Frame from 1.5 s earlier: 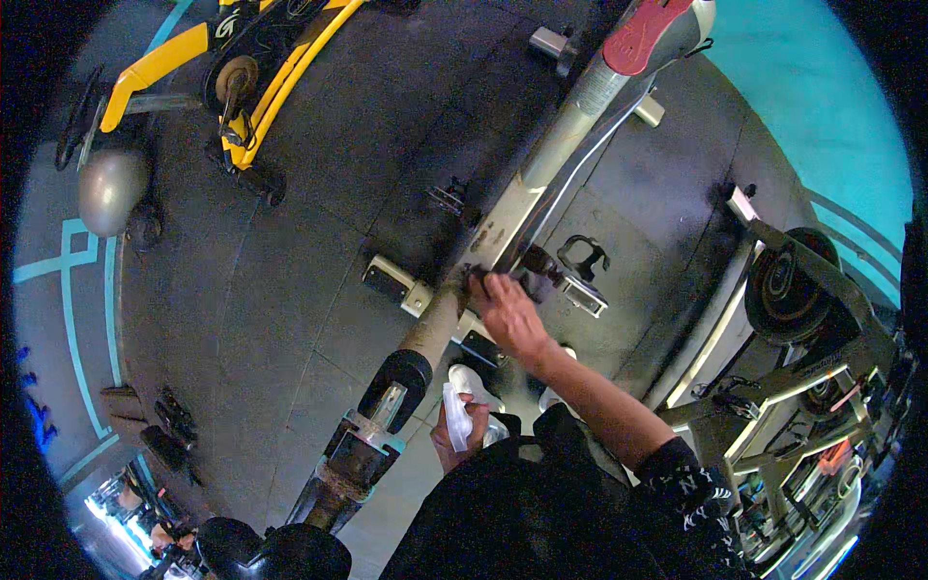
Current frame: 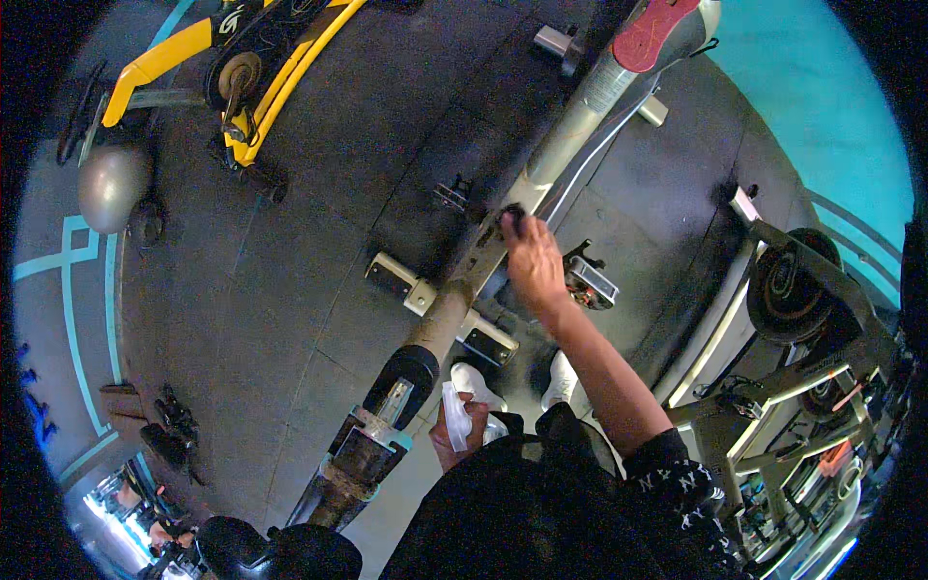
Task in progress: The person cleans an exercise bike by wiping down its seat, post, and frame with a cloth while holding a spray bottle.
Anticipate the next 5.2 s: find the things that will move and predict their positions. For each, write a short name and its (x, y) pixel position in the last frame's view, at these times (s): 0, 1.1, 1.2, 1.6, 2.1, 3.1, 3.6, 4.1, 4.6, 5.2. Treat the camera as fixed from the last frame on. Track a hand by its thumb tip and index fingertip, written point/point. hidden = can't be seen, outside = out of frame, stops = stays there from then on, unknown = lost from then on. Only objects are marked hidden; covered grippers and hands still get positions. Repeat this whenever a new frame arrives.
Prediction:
clear spray bottle with white trigger: hidden hidden hidden hidden (488, 414) (526, 331) (507, 365) (491, 401) (483, 406) (479, 409)
dark gray cloth: (512, 232) (521, 269) (521, 269) (522, 266) (493, 291) (561, 363) (553, 357) (540, 251) (469, 275) (505, 265)
right hand: (518, 245)/(508, 214) (519, 218)/(516, 193) (517, 220)/(514, 194) (528, 202)/(520, 166) (503, 320)/(487, 280) (555, 385)/(553, 355) (567, 374)/(566, 343) (551, 196)/(543, 174) (484, 295)/(469, 277) (518, 228)/(508, 208)

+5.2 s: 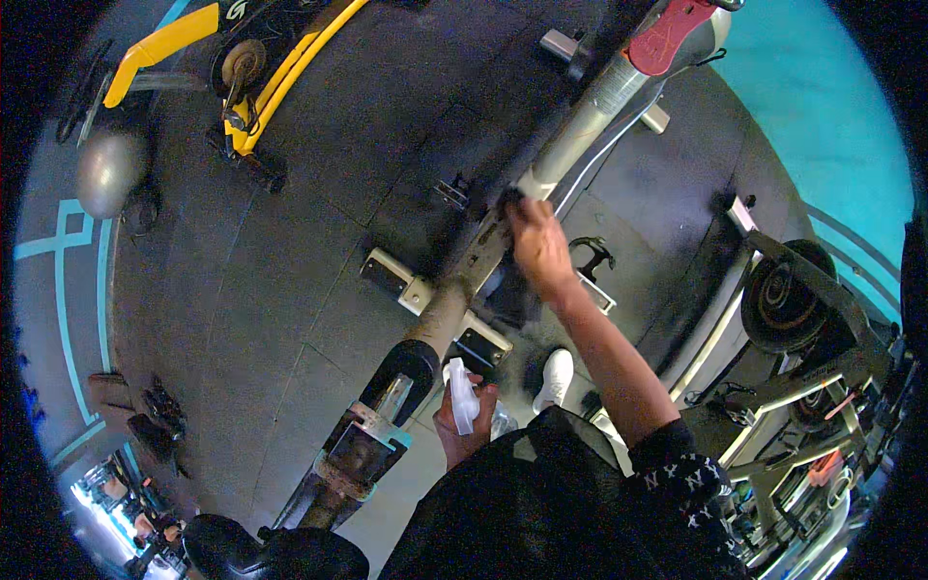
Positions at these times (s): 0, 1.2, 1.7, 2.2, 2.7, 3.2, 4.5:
clear spray bottle with white trigger: (478, 407) (478, 404) (498, 384) (490, 377) stops
dark gray cloth: (510, 261) (477, 240) (516, 262) (513, 262) (459, 251) (512, 192) (485, 232)
left hand: (495, 385)/(479, 377) (495, 383)/(478, 371) (513, 363)/(493, 351) (513, 358)/(495, 338) (513, 358)/(462, 312) (510, 357)/(464, 312) (504, 364)/(458, 317)
right hand: (526, 224)/(517, 204) (496, 266)/(483, 247) (510, 208)/(504, 190) (517, 225)/(493, 196) (477, 292)/(458, 257) (530, 225)/(512, 187) (489, 282)/(489, 237)

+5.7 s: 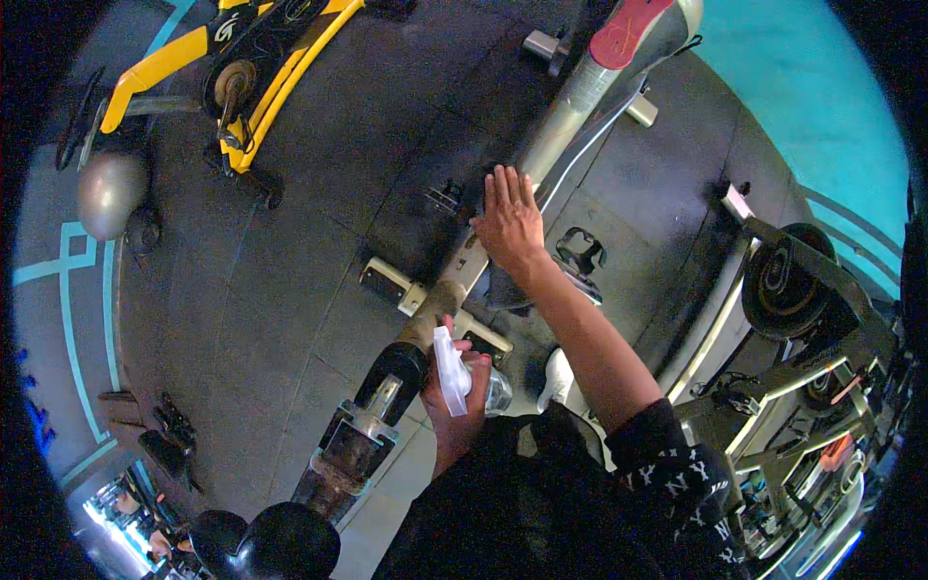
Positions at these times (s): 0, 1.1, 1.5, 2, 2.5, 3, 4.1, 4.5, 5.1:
clear spray bottle with white trigger: (471, 381) (472, 385) (472, 390) (469, 389) (479, 381) (519, 343) (487, 376) (477, 400) (480, 402)
dark gray cloth: (505, 275) (503, 268) (470, 259) (478, 231) (483, 306) (560, 365) (544, 355) (515, 276) (465, 268)
left hand: (483, 360)/(462, 336) (487, 367)/(467, 345) (488, 372)/(455, 337) (487, 372)/(441, 333) (493, 356)/(474, 341) (539, 312)/(517, 300) (502, 343)/(488, 342) (490, 371)/(476, 359) (490, 378)/(477, 370)
right hand: (480, 216)/(493, 175) (481, 224)/(522, 186) (477, 297)/(472, 259) (487, 275)/(479, 234) (493, 327)/(482, 306) (535, 387)/(529, 368) (555, 378)/(545, 358) (543, 256)/(540, 231) (479, 300)/(463, 269)

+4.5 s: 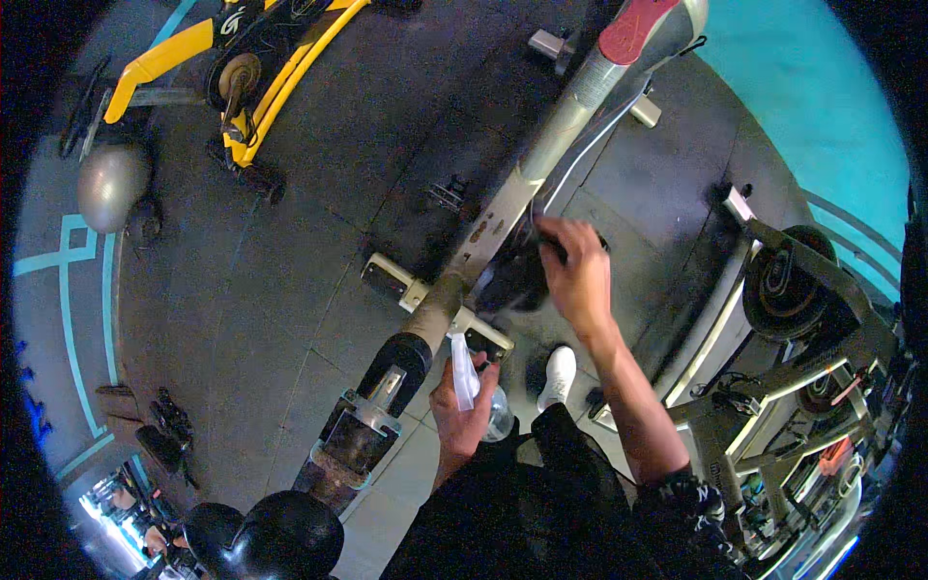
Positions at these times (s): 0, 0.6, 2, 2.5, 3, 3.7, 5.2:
dark gray cloth: (522, 268) (470, 261) (490, 244) (490, 218) (475, 267) (456, 258) (511, 219)
left hand: (495, 365)/(480, 353) (494, 372)/(480, 364) (490, 376)/(472, 364) (493, 380)/(480, 369) (495, 377)/(483, 367) (511, 378)/(495, 365) (500, 377)/(485, 365)
right hand: (551, 248)/(548, 223) (484, 293)/(468, 261) (482, 233)/(475, 221) (500, 248)/(488, 208) (494, 302)/(471, 269) (459, 283)/(443, 272) (497, 232)/(506, 190)

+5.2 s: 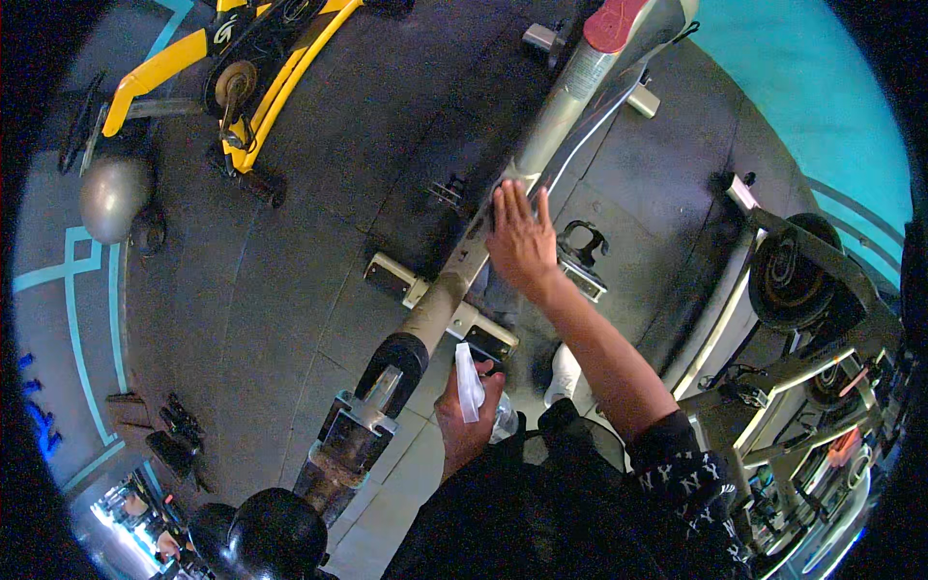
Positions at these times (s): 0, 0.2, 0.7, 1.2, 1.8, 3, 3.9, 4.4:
dark gray cloth: (503, 217) (505, 239) (471, 239) (483, 216) (494, 261) (475, 227) (459, 260) (465, 254)
right hand: (489, 232)/(496, 189) (498, 219)/(505, 179) (472, 278)/(468, 236) (488, 249)/(488, 207) (500, 227)/(491, 190) (485, 256)/(479, 217) (476, 282)/(458, 253) (472, 275)/(462, 252)

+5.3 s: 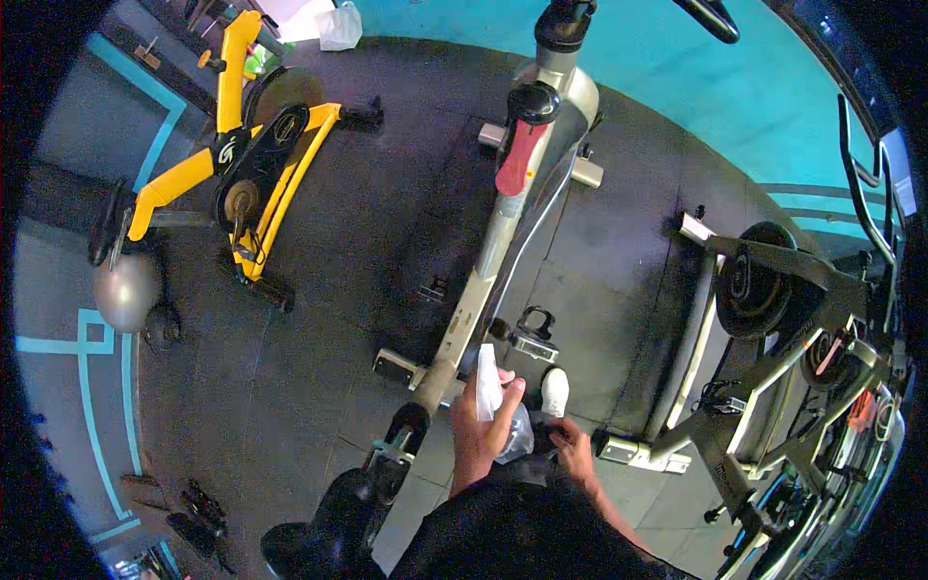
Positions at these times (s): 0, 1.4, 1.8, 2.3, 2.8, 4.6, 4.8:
clear spray bottle with white trigger: (502, 407) (514, 324) (519, 262) (515, 257) (482, 298) (437, 361) (436, 363)
dark gray cloth: (541, 439) (609, 352) (600, 374) (599, 374) hidden (518, 180) (516, 233)
left hand: (515, 383)/(502, 375) (532, 292)/(516, 293) (540, 227)/(520, 230) (531, 222)/(506, 209) (487, 273)/(470, 269) (450, 350)/(423, 345) (451, 350)/(421, 342)
right hand: (551, 435)/(551, 424) (623, 334)/(607, 324) (612, 352)/(598, 343) (608, 357)/(595, 348) unknown

